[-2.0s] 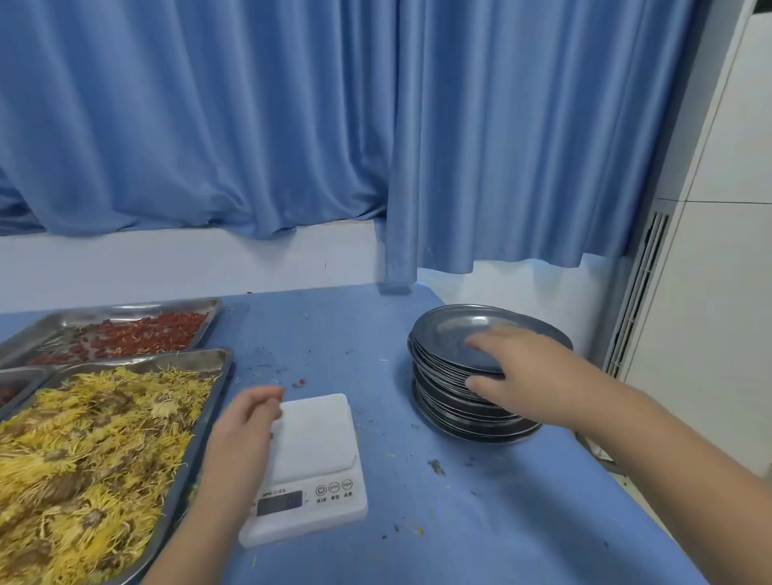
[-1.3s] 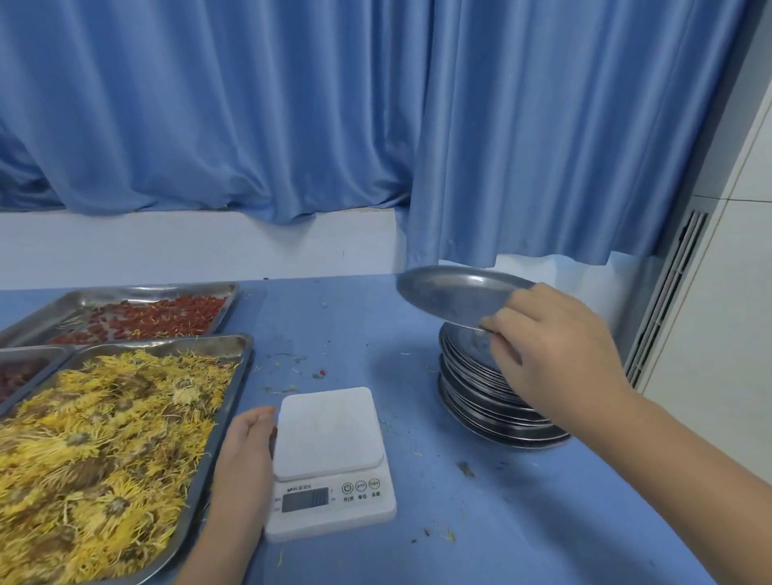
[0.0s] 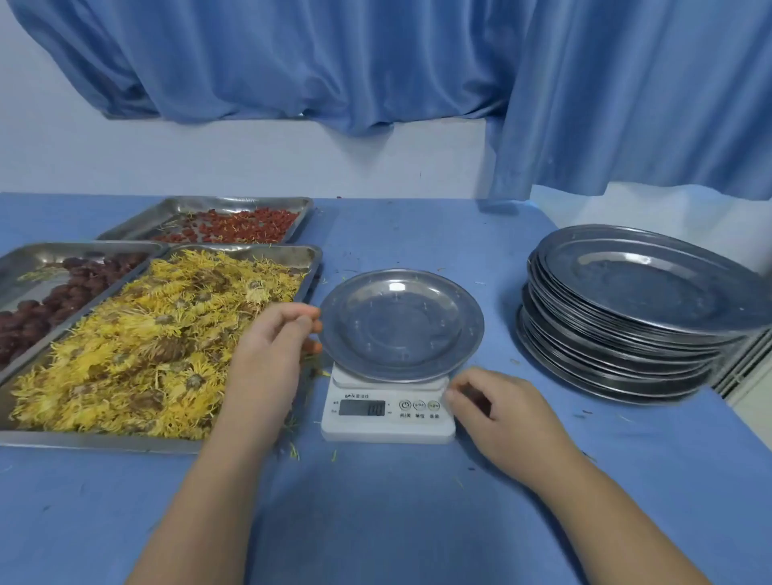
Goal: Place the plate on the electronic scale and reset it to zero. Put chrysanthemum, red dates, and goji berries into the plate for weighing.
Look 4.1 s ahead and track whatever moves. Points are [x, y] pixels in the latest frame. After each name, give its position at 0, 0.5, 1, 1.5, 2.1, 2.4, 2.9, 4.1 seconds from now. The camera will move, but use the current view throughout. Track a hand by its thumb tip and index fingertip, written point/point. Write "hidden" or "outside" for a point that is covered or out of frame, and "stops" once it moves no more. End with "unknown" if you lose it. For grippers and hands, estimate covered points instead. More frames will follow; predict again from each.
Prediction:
left hand: [300, 315]/[323, 313] [284, 279]/[301, 290] [285, 281]/[299, 292] [298, 283]/[305, 308] [300, 282]/[305, 309] [298, 287]/[304, 304] [309, 301]/[321, 292] [170, 280]/[172, 289]
right hand: [445, 392]/[454, 403] [470, 355]/[473, 353] [429, 424]/[439, 408] [423, 427]/[434, 421] [448, 383]/[464, 405] [420, 333]/[461, 365] [429, 333]/[460, 368] [438, 325]/[471, 360]

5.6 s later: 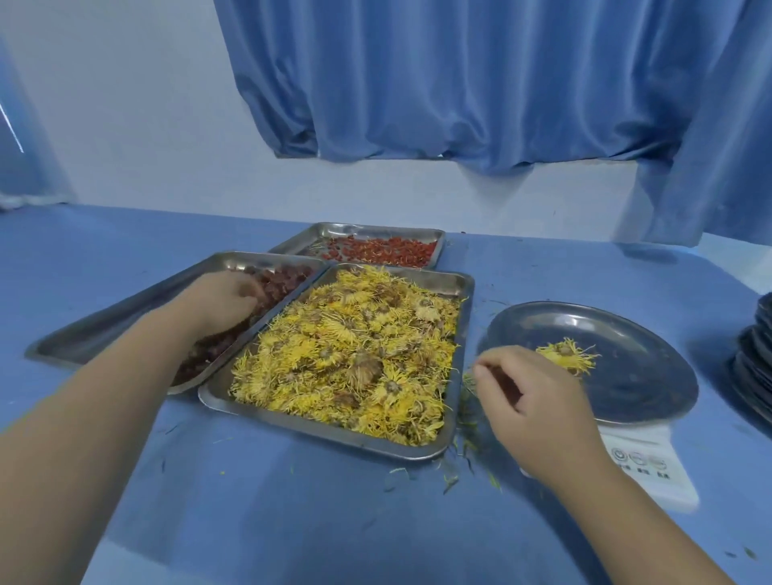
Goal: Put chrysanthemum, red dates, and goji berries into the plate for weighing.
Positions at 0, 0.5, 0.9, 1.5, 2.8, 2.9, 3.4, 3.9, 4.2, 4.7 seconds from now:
dried red date: hidden hidden [231, 295] [536, 329] [533, 370] stops
pinch of goji berries: hidden hidden hidden hidden hidden hidden hidden hidden [456, 238] [555, 346]
left hand: [251, 295]/[261, 298] [237, 326]/[236, 322] [246, 296]/[238, 288] [533, 320]/[525, 322] [418, 252]/[415, 255] [412, 254]/[412, 254] [391, 261]/[402, 265] [410, 247]/[413, 246] [456, 237]/[459, 234] [555, 301]/[569, 295]
right hand: [481, 369]/[473, 378] [491, 364]/[484, 384] [534, 346]/[526, 366] [663, 328]/[646, 343] [589, 265]/[596, 286] [593, 268]/[600, 288] [598, 264]/[601, 287] [602, 262]/[603, 282] [615, 245]/[614, 267] [668, 200]/[663, 227]

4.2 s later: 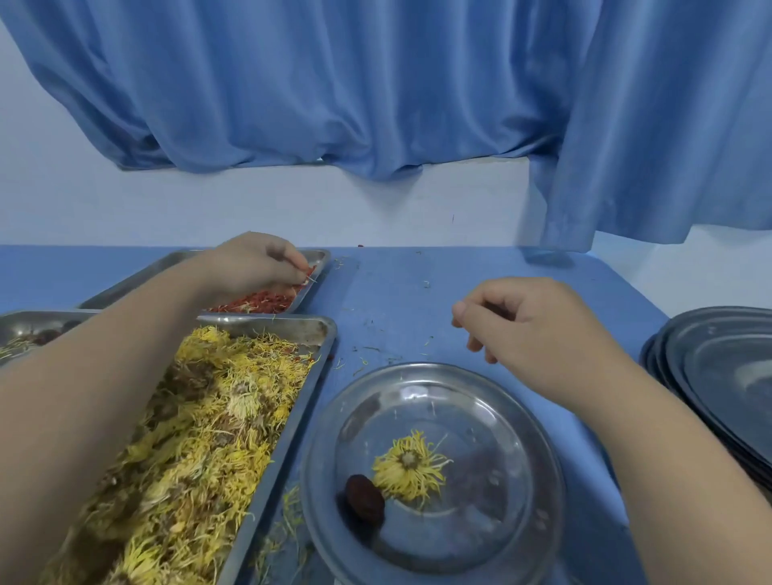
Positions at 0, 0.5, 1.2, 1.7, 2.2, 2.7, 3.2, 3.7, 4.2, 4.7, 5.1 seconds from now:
pinch of goji berries: [304, 277] [401, 442] stops
pinch of goji berries: hidden hidden hidden hidden hidden hidden [288, 283] [399, 368] [379, 387] [382, 394] [387, 414]
left hand: [301, 278]/[304, 274] [394, 384]/[411, 374] [356, 336]/[368, 339] [271, 285]/[262, 289] [257, 301]/[267, 307] [255, 287]/[270, 290] [282, 285]/[290, 282] [391, 381]/[408, 378] [358, 400]/[394, 399] [373, 422]/[386, 401] [364, 416]/[383, 402]
right hand: [459, 302]/[463, 331] [494, 258]/[492, 299] [445, 323]/[456, 354] [454, 340]/[451, 357] [453, 345]/[451, 365] [455, 337]/[459, 363] [466, 326]/[467, 350] [492, 295]/[487, 323] [500, 396]/[508, 430] [556, 467]/[552, 491] [558, 475]/[552, 501]

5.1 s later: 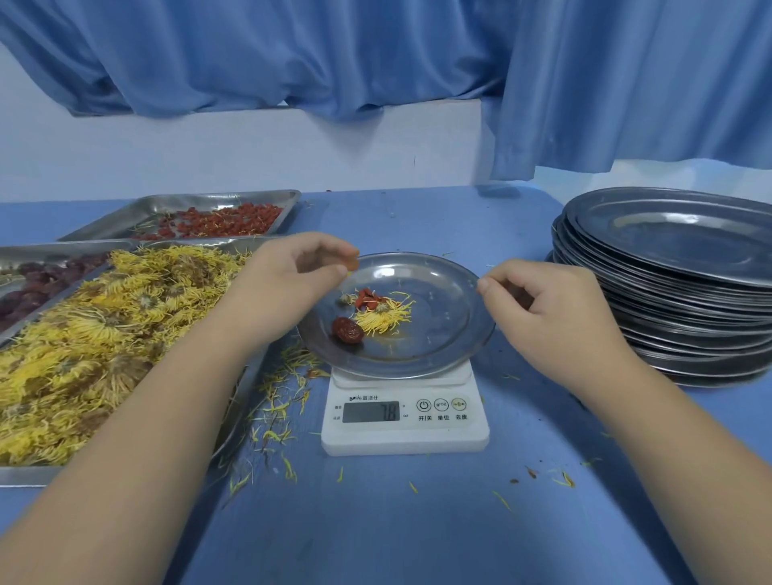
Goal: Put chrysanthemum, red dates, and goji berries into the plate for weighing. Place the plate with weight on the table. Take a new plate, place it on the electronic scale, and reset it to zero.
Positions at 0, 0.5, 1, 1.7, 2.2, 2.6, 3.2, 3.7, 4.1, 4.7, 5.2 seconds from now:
round metal plate: [397, 315] [397, 315] [393, 306] [367, 223] [361, 211] [348, 203] [328, 188] [341, 192] stops
round metal plate: [684, 238] [684, 238] [684, 238] [684, 238] [684, 238] [684, 238] [684, 238] [684, 238] [684, 238] [666, 227] [596, 168]
left hand: [344, 267]/[358, 253] [309, 248]/[325, 238] [290, 243]/[311, 232] [200, 150]/[211, 138] [203, 160]/[226, 152] [191, 166]/[203, 157] [207, 174]/[219, 160] [265, 173]/[280, 170] [322, 260]/[337, 254] [295, 251]/[314, 249] [278, 251]/[294, 246]
right hand: [485, 280]/[482, 301] [472, 310]/[486, 316] [475, 308]/[475, 296] [417, 230]/[413, 220] [388, 221]/[380, 209] [352, 217]/[361, 208] [317, 198]/[326, 199] [376, 138]/[376, 139] [641, 214]/[615, 183] [687, 257]/[678, 247] [648, 165]/[679, 169]

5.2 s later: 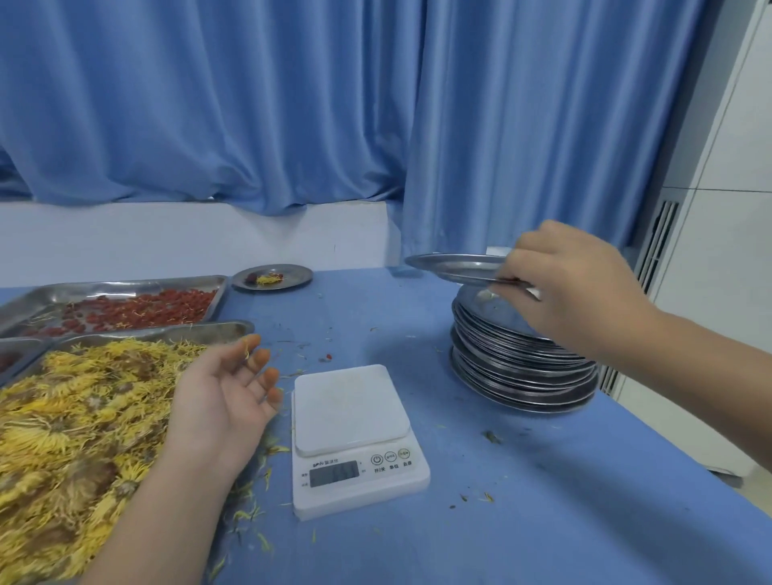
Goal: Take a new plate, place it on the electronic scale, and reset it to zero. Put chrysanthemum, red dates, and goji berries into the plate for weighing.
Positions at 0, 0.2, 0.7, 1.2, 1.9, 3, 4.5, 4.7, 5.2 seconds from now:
round metal plate: [473, 269] [396, 319] [352, 379] [348, 391] stops
left hand: [248, 342]/[263, 337] [218, 342]/[230, 334] [214, 344]/[224, 336] [226, 343]/[236, 340] [242, 347]/[253, 342] [223, 352]/[238, 346] [343, 369]/[331, 352] [320, 354]/[315, 352] [41, 379]/[55, 381]
right hand: [498, 279]/[513, 282] [424, 332]/[433, 344] [382, 422]/[382, 424] [416, 460]/[417, 467] [400, 497]/[409, 472] [404, 355]/[405, 361] [410, 346]/[405, 367] [398, 358]/[396, 371] [213, 443]/[230, 442]

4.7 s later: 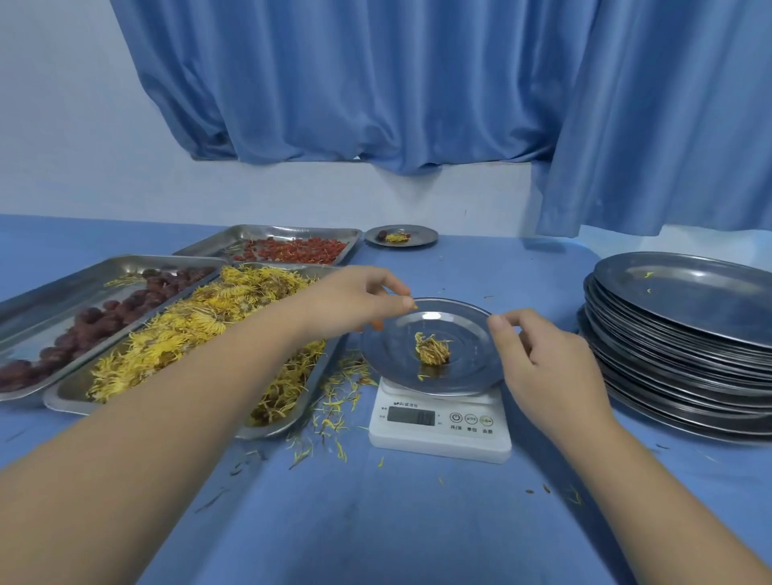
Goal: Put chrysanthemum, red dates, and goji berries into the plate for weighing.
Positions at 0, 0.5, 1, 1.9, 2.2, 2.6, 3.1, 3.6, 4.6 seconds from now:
dried red date: hidden hidden hidden hidden [267, 271] [389, 316] [407, 342] stops
left hand: [416, 300]/[412, 299] [211, 277]/[219, 281] [111, 312]/[136, 298] [138, 268]/[144, 271] [264, 263]/[276, 261] [398, 314]/[399, 315] [348, 265]/[350, 268] [301, 238]/[307, 243] [311, 243]/[320, 244]
right hand: [495, 318]/[493, 334] [309, 352]/[324, 357] [284, 373]/[291, 373] [350, 328]/[345, 348] [414, 286]/[396, 304] [498, 265]/[461, 288] [439, 232]/[430, 236] [441, 230]/[436, 236] [452, 241]/[445, 247]

